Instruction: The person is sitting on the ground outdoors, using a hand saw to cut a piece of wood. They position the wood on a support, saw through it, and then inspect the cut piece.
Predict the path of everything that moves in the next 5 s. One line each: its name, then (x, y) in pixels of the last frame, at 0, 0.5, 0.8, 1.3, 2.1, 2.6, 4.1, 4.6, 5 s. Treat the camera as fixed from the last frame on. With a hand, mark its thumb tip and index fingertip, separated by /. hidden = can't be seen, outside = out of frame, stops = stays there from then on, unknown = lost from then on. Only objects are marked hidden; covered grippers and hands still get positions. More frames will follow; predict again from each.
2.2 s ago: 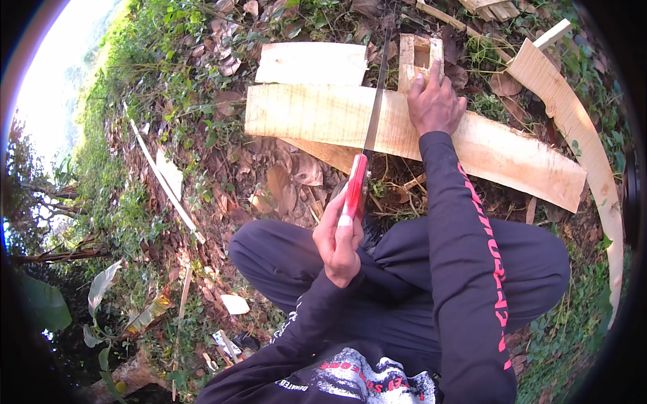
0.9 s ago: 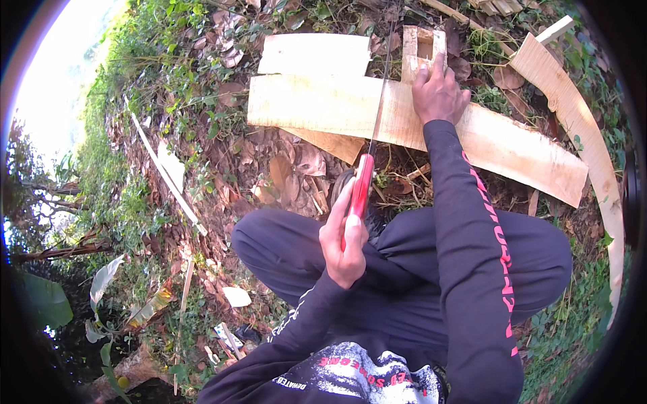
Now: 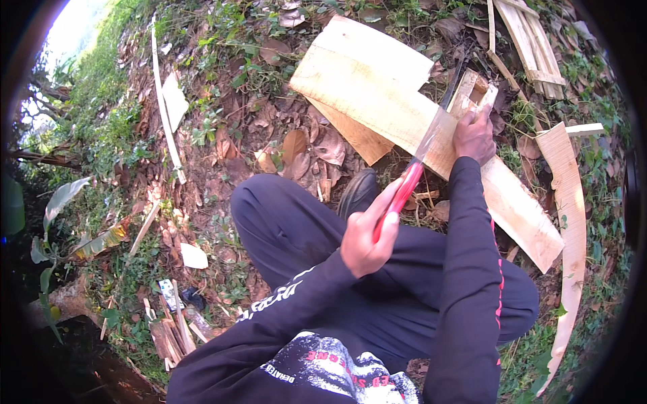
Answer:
hand saw with red handle: (420, 155) (405, 177) (425, 139) (432, 130) (427, 129) (429, 129) (403, 178) (397, 176) (410, 160)
left hand: (392, 215)/(396, 178) (376, 223)/(383, 187) (389, 192)/(394, 162) (393, 181)/(398, 153) (390, 178)/(396, 152) (393, 177)/(399, 152) (369, 229)/(377, 196) (356, 223)/(369, 194) (369, 205)/(380, 178)

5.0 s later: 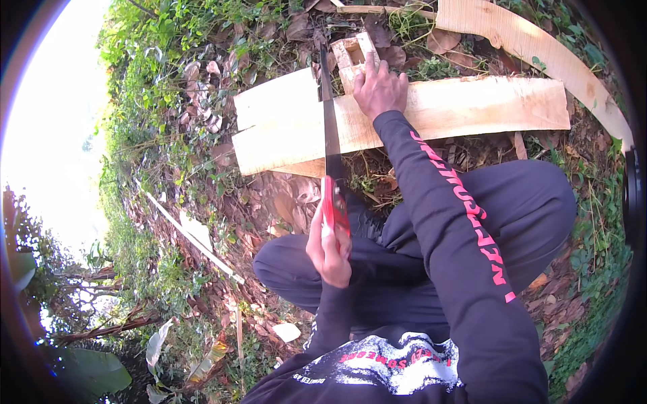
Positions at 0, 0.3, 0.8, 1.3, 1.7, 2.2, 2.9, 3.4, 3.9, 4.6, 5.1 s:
hand saw with red handle: (334, 166) (327, 137) (327, 142) (335, 155) (329, 144) (332, 172) (334, 181) (334, 167) (330, 157) (336, 198) (333, 178)
left hand: (325, 224)/(325, 196) (321, 195)/(322, 171) (320, 201)/(319, 176) (326, 219)/(326, 192) (325, 203)/(325, 179) (319, 239)/(322, 212) (324, 242)/(326, 214) (339, 230)/(330, 200) (350, 220)/(338, 190) (343, 258)/(333, 224) (337, 236)/(329, 203)

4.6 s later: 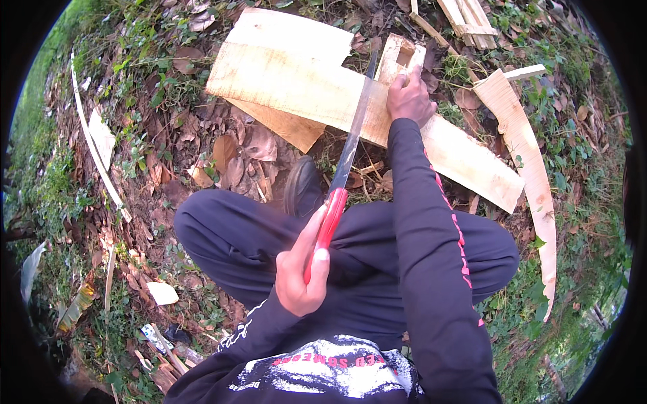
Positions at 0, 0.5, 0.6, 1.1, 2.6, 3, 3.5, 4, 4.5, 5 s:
hand saw with red handle: (343, 174) (343, 150) (360, 119) (356, 163) (356, 132) (354, 148) (347, 144) (340, 175) (342, 166) (346, 145)
left hand: (324, 242)/(324, 200) (320, 214)/(321, 174) (335, 181)/(335, 144) (345, 237)/(336, 192) (341, 195)/(336, 158) (346, 219)/(340, 181) (334, 216)/(330, 176) (311, 238)/(312, 199) (314, 229)/(315, 188) (322, 203)/(323, 169)

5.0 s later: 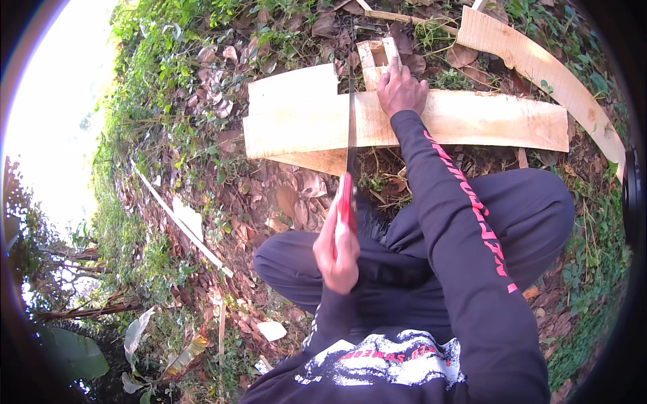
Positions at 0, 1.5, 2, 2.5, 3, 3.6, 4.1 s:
hand saw with red handle: (351, 164) (354, 135) (354, 152) (354, 193) (353, 204) (355, 131) (355, 132)
left hand: (346, 217)/(343, 189) (362, 194)/(354, 168) (366, 211)/(355, 182) (365, 247)/(349, 214) (359, 254)/(349, 224) (368, 194)/(354, 166) (361, 193)/(350, 166)

